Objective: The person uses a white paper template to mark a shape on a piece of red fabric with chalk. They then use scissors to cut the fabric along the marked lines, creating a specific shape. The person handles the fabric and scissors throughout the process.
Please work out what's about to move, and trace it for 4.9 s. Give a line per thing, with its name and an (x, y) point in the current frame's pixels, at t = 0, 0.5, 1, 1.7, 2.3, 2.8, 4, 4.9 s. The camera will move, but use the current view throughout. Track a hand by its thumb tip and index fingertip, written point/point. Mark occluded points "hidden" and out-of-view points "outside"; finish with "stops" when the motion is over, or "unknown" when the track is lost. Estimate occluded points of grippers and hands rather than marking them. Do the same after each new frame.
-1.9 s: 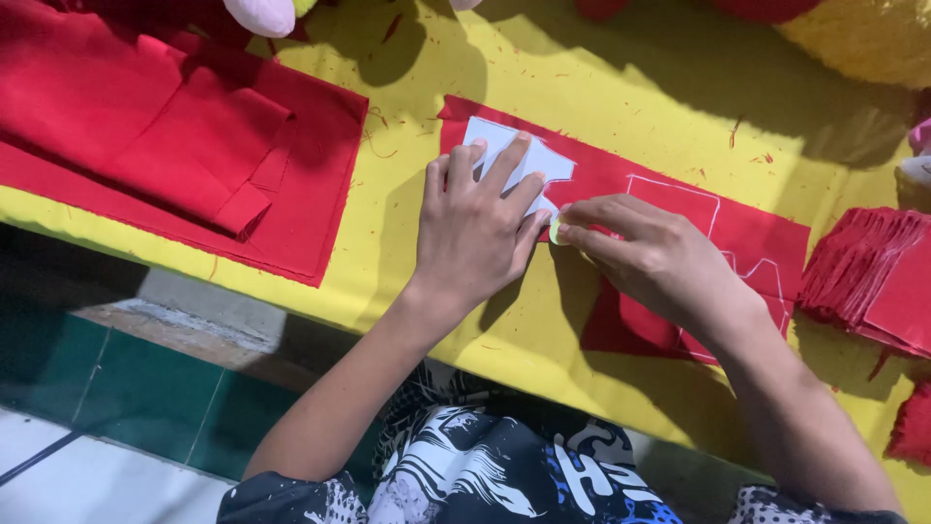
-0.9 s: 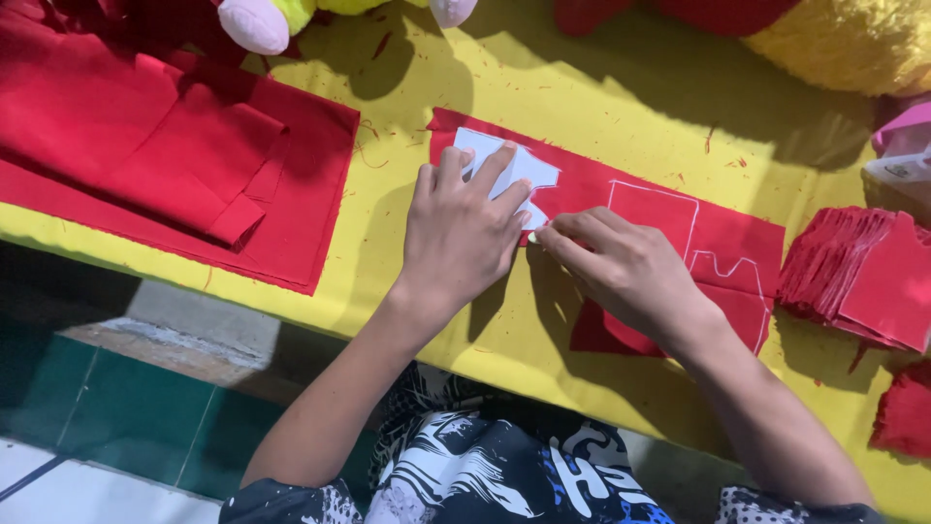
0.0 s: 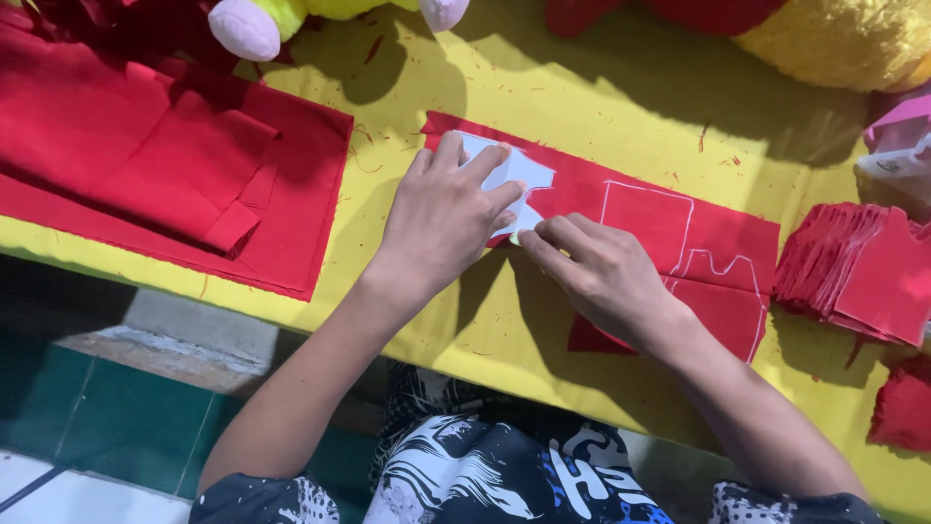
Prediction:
white paper template: (498, 180) (500, 183) (502, 186) (505, 187) (509, 187) (507, 191) (471, 206) (482, 157)
yellow tailor's chalk: (515, 237) (501, 241) (486, 248) (462, 238) (505, 234) (541, 230) hidden hidden
left hand: (505, 214)/(505, 196) (496, 215)/(510, 195) (484, 226)/(506, 197) (469, 215)/(493, 196) (474, 210)/(494, 190) (473, 210)/(497, 198) (548, 251)/(528, 235) (542, 267)/(531, 250)
right hand: (543, 246)/(537, 248) (531, 248)/(523, 249) (514, 253)/(505, 253) (485, 252)/(491, 261) (445, 252)/(455, 263) (559, 238)/(546, 236) (416, 221)/(423, 220) (436, 225)/(450, 224)

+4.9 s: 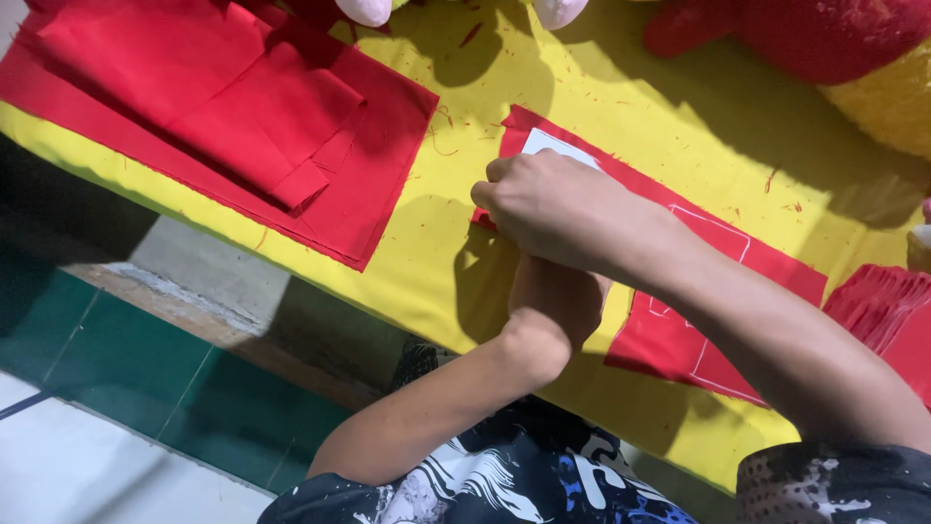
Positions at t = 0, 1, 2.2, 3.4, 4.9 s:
white paper template: (553, 157) (539, 167) (524, 210) (543, 146) (549, 181)
left hand: (593, 276)/(581, 257) (591, 272)/(581, 247) (586, 276)/(582, 238) (588, 275)/(579, 250) (609, 259)/(592, 194)
right hand: (504, 216)/(519, 218) (516, 213)/(517, 208) (549, 190)/(553, 197) (532, 217)/(526, 204) (556, 124)/(562, 133)

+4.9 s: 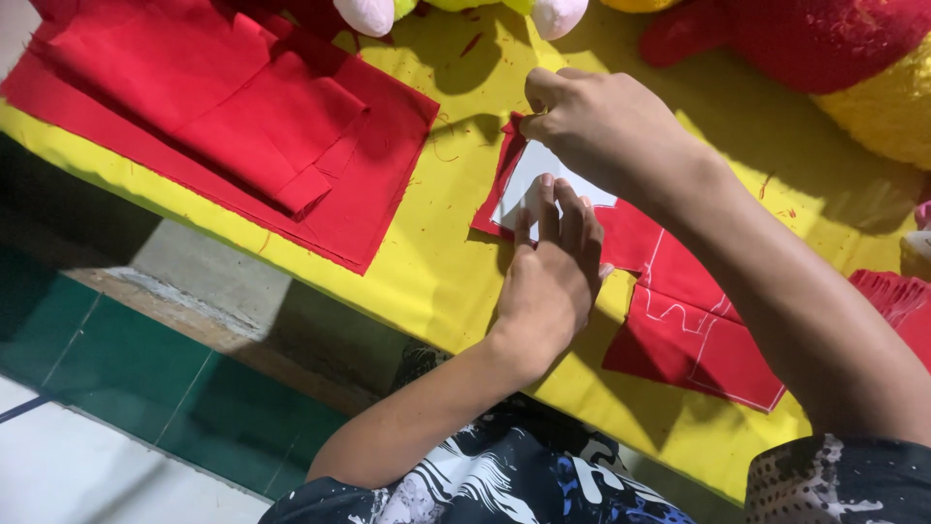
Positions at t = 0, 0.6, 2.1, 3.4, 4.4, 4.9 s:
white paper template: (545, 186) (545, 186) (595, 174) (736, 160) (835, 222) (890, 238)
yellow tailor's chalk: hidden (534, 120) (705, 278) (799, 249) (833, 228) (865, 232)
left hand: (604, 263)/(588, 199) (579, 254)/(573, 259) (606, 238)/(609, 180) (706, 226)/(732, 185) (757, 252)/(791, 233) (789, 279)/(827, 241)
right hand: (552, 131)/(558, 140) (545, 129)/(559, 128) (714, 294)/(715, 266) (807, 260)/(836, 239) (822, 250)/(834, 234) outside

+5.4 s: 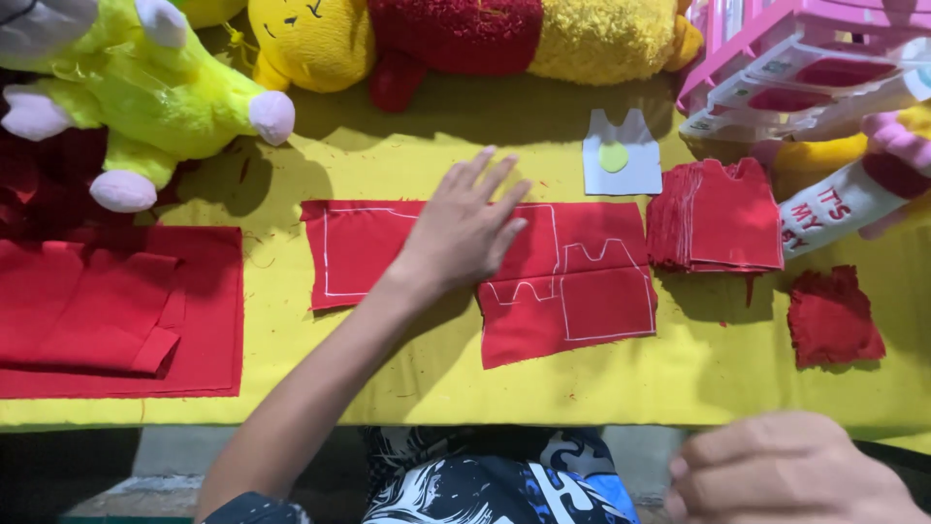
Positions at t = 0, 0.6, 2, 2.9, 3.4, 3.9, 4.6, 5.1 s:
red fabric with chalk outlines: (498, 271) (498, 271) (504, 268) (474, 270) (462, 279) (483, 266) (473, 237) (493, 220)
small black scissors: hidden hidden hidden (616, 295) (614, 299) (604, 316) (591, 290) (600, 229)
left hand: (521, 224)/(527, 184) (405, 242)/(399, 209) (419, 294)/(466, 263) (407, 294)/(420, 289) (400, 306)/(415, 303) (467, 270)/(464, 226) (503, 259)/(482, 180) (525, 224)/(528, 163)
right hand: outside/(683, 520) (567, 320)/(582, 296) (619, 262)/(631, 212) (631, 314)/(626, 287) (600, 313)/(613, 280) (572, 302)/(565, 268) (555, 280)/(537, 271) (568, 224)/(560, 220)

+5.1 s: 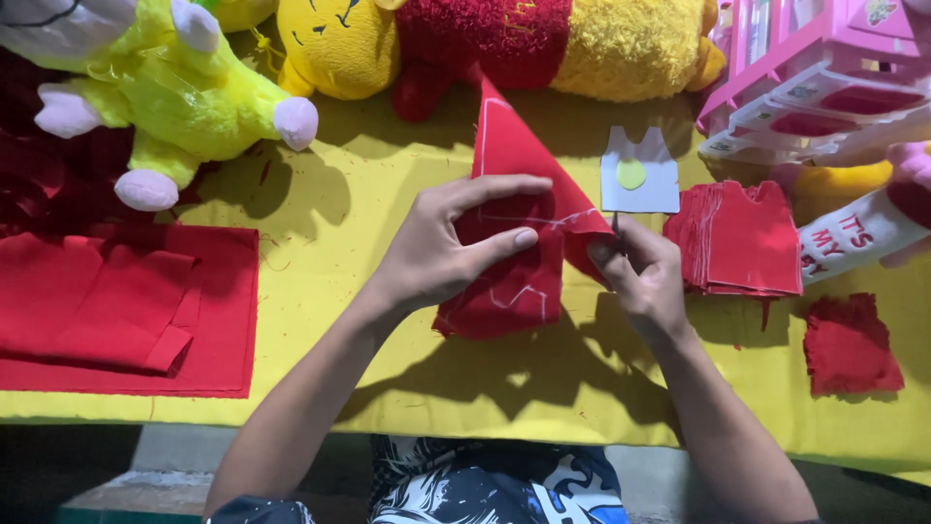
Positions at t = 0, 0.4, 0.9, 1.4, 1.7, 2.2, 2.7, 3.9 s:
red fabric with chalk outlines: (512, 233) (509, 229) (496, 224) (492, 224) (491, 224) (496, 230) (505, 235) (507, 234)
small black scissors: (618, 245) (606, 253) (591, 262) (592, 263) (588, 263) (586, 273) (587, 281) (585, 281)
left hand: (546, 238)/(552, 178) (529, 250)/(530, 181) (524, 253)/(523, 195) (508, 239)/(512, 213) (520, 252)/(511, 212) (530, 268)/(538, 216) (533, 286)/(552, 238) (533, 282)/(553, 234)
right hand: (586, 239)/(577, 234) (617, 244)/(600, 214) (570, 267)/(562, 250) (570, 276)/(559, 262) (570, 273)/(560, 259) (567, 281)/(551, 270) (563, 286)/(544, 281) (562, 285)/(543, 278)

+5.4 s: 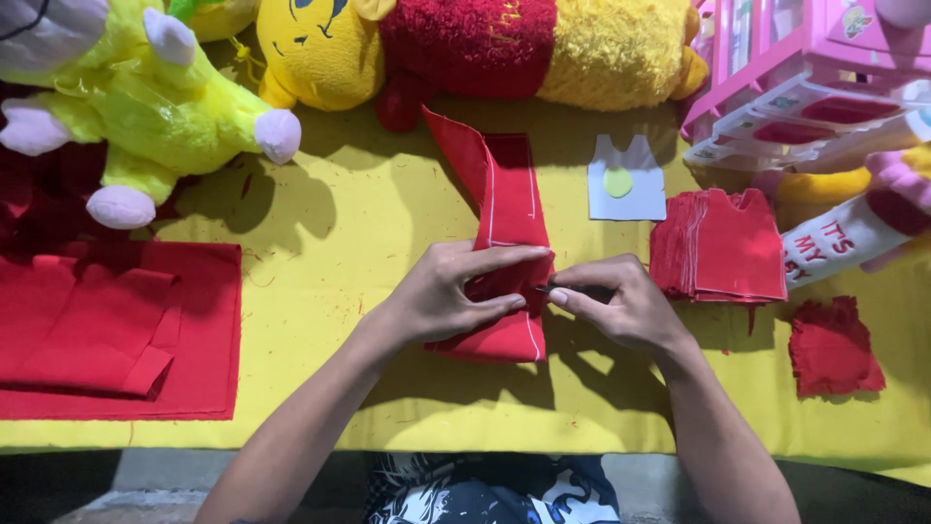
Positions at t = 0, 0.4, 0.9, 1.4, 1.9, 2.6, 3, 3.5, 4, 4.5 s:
red fabric with chalk outlines: (502, 252) (508, 249) (509, 246) (514, 250) (517, 252) stops
left hand: (531, 299)/(551, 247) (535, 304)/(559, 252) (535, 302)/(559, 252) (536, 308)/(564, 259) (537, 309)/(566, 258) (537, 314)/(561, 254) (535, 319)/(564, 258) stops
right hand: (555, 295)/(537, 288) (549, 301)/(531, 291) (550, 300)/(533, 294) (541, 299)/(542, 308) (544, 302)/(548, 314) (540, 302)/(547, 316) (540, 305)/(549, 320) (537, 310)/(547, 324) (535, 307)/(539, 319) (531, 305)/(535, 314)

